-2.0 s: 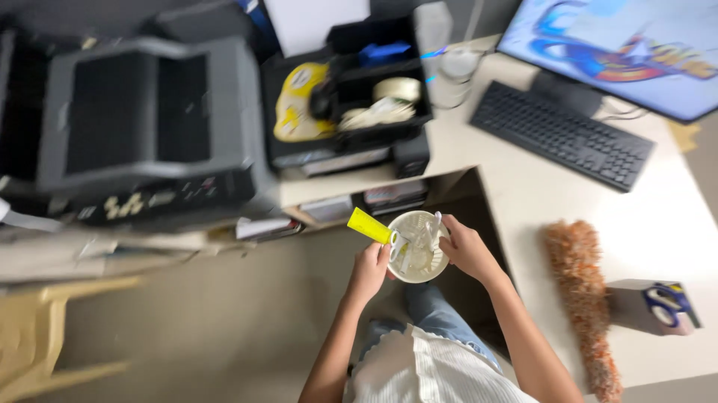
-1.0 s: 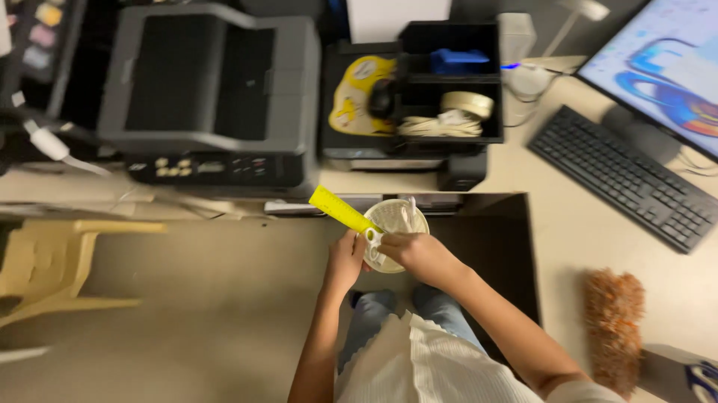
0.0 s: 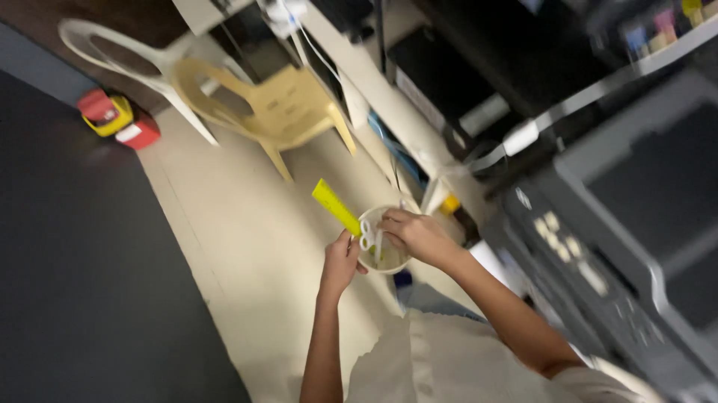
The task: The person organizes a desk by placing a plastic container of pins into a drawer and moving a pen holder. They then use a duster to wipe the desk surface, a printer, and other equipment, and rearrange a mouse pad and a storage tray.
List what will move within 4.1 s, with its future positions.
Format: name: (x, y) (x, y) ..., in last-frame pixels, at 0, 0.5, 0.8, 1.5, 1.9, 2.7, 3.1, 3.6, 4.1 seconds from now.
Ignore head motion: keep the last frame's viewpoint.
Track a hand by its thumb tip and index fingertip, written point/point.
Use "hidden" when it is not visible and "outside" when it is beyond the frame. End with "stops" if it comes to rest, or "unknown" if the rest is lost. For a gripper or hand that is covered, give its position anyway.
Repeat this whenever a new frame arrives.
white plastic container with yellow ruler and scissors: (384, 240) (346, 106) (365, 72) (396, 52) (396, 72) (408, 82) (418, 79) (423, 73) hidden
left hand: (358, 238)/(362, 233) (323, 118)/(327, 121) (342, 73)/(340, 67) (381, 55)/(391, 38) (389, 65)/(396, 59) (389, 94)/(392, 85) (403, 92)/(406, 81) (364, 120)/(366, 123) (416, 240)/(426, 246)
right hand: (388, 238)/(382, 227) (360, 113)/(362, 95) (378, 89)/(383, 77) (392, 77)/(406, 75) (386, 95)/(409, 94) (389, 97)/(412, 102) (367, 113)/(386, 113) (350, 133)/(360, 124) (408, 251)/(425, 252)

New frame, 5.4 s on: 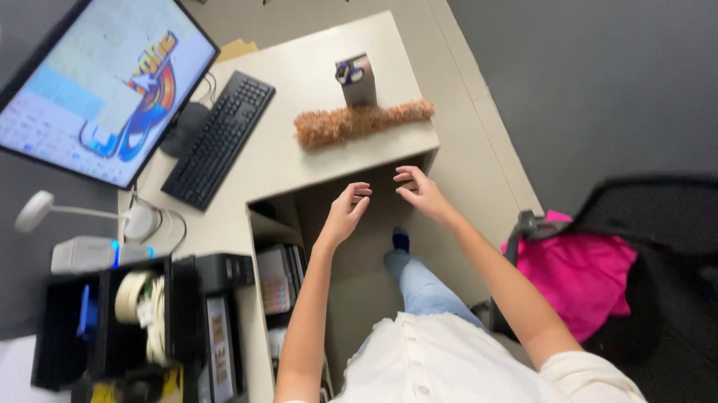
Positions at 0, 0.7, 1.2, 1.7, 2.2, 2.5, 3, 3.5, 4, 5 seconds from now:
gray box pen holder with blue scissors: (357, 82) (371, 42) (298, 69) (202, 188) (208, 235) (206, 236) (235, 224) stops
orange fluffy duster: (359, 122) (359, 122) (359, 122) (359, 122) (359, 122) (359, 122) (359, 122) (390, 155) (412, 67) (331, 128)
left hand: (368, 201)/(367, 187) (372, 107)/(355, 97) (324, 129)/(305, 123) (265, 208)/(228, 228) (269, 250)/(265, 256) (254, 258)/(252, 252) (295, 200)/(291, 198) (362, 164)/(344, 170) (347, 155)/(344, 156) (331, 164)/(324, 163)
right hand: (402, 191)/(399, 171) (387, 82)/(375, 41) (326, 98)/(314, 65) (246, 209)/(222, 183) (237, 246)/(217, 218) (240, 253)/(228, 226) (297, 183)/(281, 168) (425, 150)/(413, 137) (413, 91)/(410, 85) (377, 133)/(361, 124)

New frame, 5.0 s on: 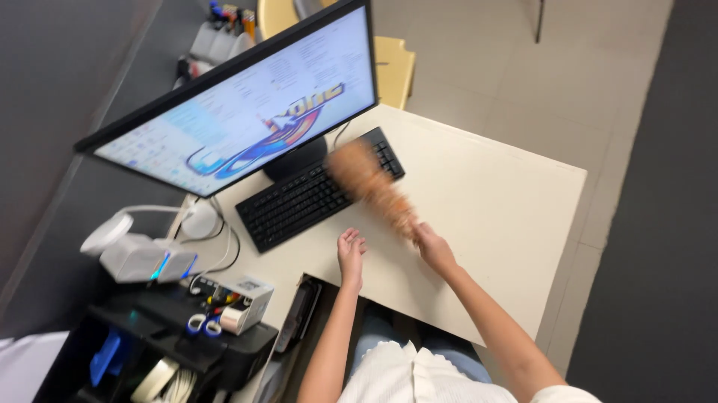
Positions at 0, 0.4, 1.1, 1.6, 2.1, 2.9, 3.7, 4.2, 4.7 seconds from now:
orange fluffy duster: (379, 196) (444, 177) (495, 201) (369, 255) (321, 248) (236, 398) (340, 241) (313, 238) (313, 238)
black storage tray with hole punch, tape and cord: (140, 364) (140, 364) (140, 364) (140, 364) (140, 364) (140, 364) (140, 364) (140, 364) (67, 314)
left hand: (356, 238)/(352, 227) (411, 215)/(411, 205) (413, 224)/(406, 212) (366, 280)/(350, 272) (340, 352)/(332, 344) outside (325, 264)/(322, 255) (225, 278)/(221, 270) (46, 349)/(33, 342)
right hand: (420, 237)/(410, 219) (470, 225)/(469, 205) (512, 252)/(514, 241) (422, 282)/(397, 266) (349, 277)/(342, 262) (272, 397)/(262, 388) (371, 261)/(365, 241) (239, 275)/(214, 262) (124, 292)/(95, 274)

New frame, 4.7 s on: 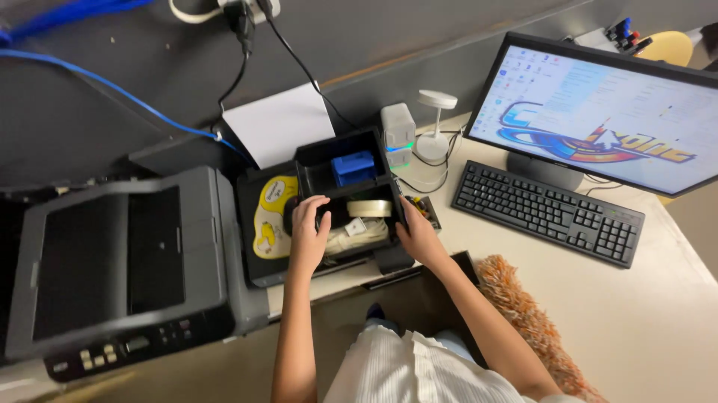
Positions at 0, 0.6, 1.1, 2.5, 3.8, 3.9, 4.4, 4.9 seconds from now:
orange fluffy duster: (533, 325) (533, 325) (509, 322) (596, 307) (611, 353) stops
black storage tray with hole punch, tape and cord: (351, 196) (342, 204) (416, 250) (569, 314) (570, 319) (563, 310) (530, 311) (460, 325)
left hand: (328, 213)/(326, 199) (321, 215)/(309, 204) (396, 260)/(388, 245) (528, 296)/(527, 284) (536, 280)/(542, 258) (520, 274)/(523, 248) (474, 286)/(466, 280) (401, 331)/(393, 336)
right hand: (396, 220)/(402, 191) (393, 226)/(394, 210) (496, 300)/(507, 276) (607, 381)/(617, 375) (568, 372)/(576, 365) (545, 361)/(570, 365) (551, 367)/(574, 349) (505, 362)/(504, 341)

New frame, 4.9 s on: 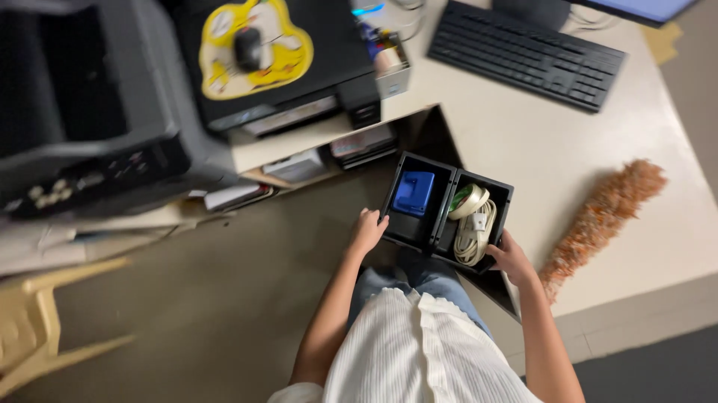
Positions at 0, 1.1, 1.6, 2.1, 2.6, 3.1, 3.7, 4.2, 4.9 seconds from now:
orange fluffy duster: (595, 227) (595, 227) (595, 227) (595, 227) (567, 251) (631, 237) (643, 243) (610, 246) (610, 246)
black storage tray with hole punch, tape and cord: (447, 212) (309, 243) (354, 224) (449, 202) (517, 182) (588, 248) (603, 290) stops
yellow cartoon mouse pad with black mouse: (255, 48) (255, 48) (255, 48) (255, 48) (255, 48) (255, 48) (255, 48) (255, 48) (270, 51)
left hand: (387, 217)/(378, 222) (274, 283)/(272, 289) (309, 244)/(304, 233) (394, 207)/(390, 206) (459, 186)/(453, 182) (533, 220)/(529, 210) (556, 233)/(553, 215) (410, 165)/(417, 157) (248, 67)/(219, 60)
right hand: (485, 246)/(487, 229) (357, 240)/(355, 229) (408, 240)/(408, 214) (530, 246)/(531, 237) (536, 279)/(551, 280) (584, 291)/(609, 284) (578, 277)/(632, 275) (513, 201)/(549, 180) (319, 60)/(326, 49)

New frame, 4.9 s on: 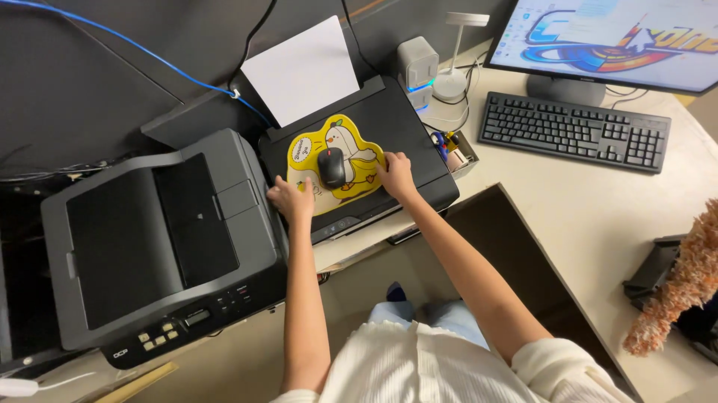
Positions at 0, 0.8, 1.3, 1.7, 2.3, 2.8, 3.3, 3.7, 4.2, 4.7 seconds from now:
orange fluffy duster: (682, 282) (682, 282) (682, 282) (682, 282) outside (565, 219) (408, 172) (293, 195) (342, 233) (296, 209)
yellow cartoon mouse pad with black mouse: (333, 166) (465, 219) (576, 268) (596, 260) (587, 245) (567, 228) stops
left hand: (309, 180)/(282, 178) (418, 230)/(410, 219) (535, 258)/(538, 249) (555, 251)/(562, 240) (544, 240)/(550, 217) (559, 234)/(552, 224) (362, 209)/(353, 196) (267, 230)/(268, 222) (253, 242)/(258, 236) (232, 300)/(234, 293)
right hand: (378, 166)/(383, 156) (527, 245)/(526, 233) (616, 309)/(619, 300) (639, 308)/(650, 293) (676, 347)/outside (605, 285)/(615, 263) (422, 216)/(420, 195) (347, 210)/(327, 192) (388, 224)/(353, 218) (366, 224)/(347, 208)

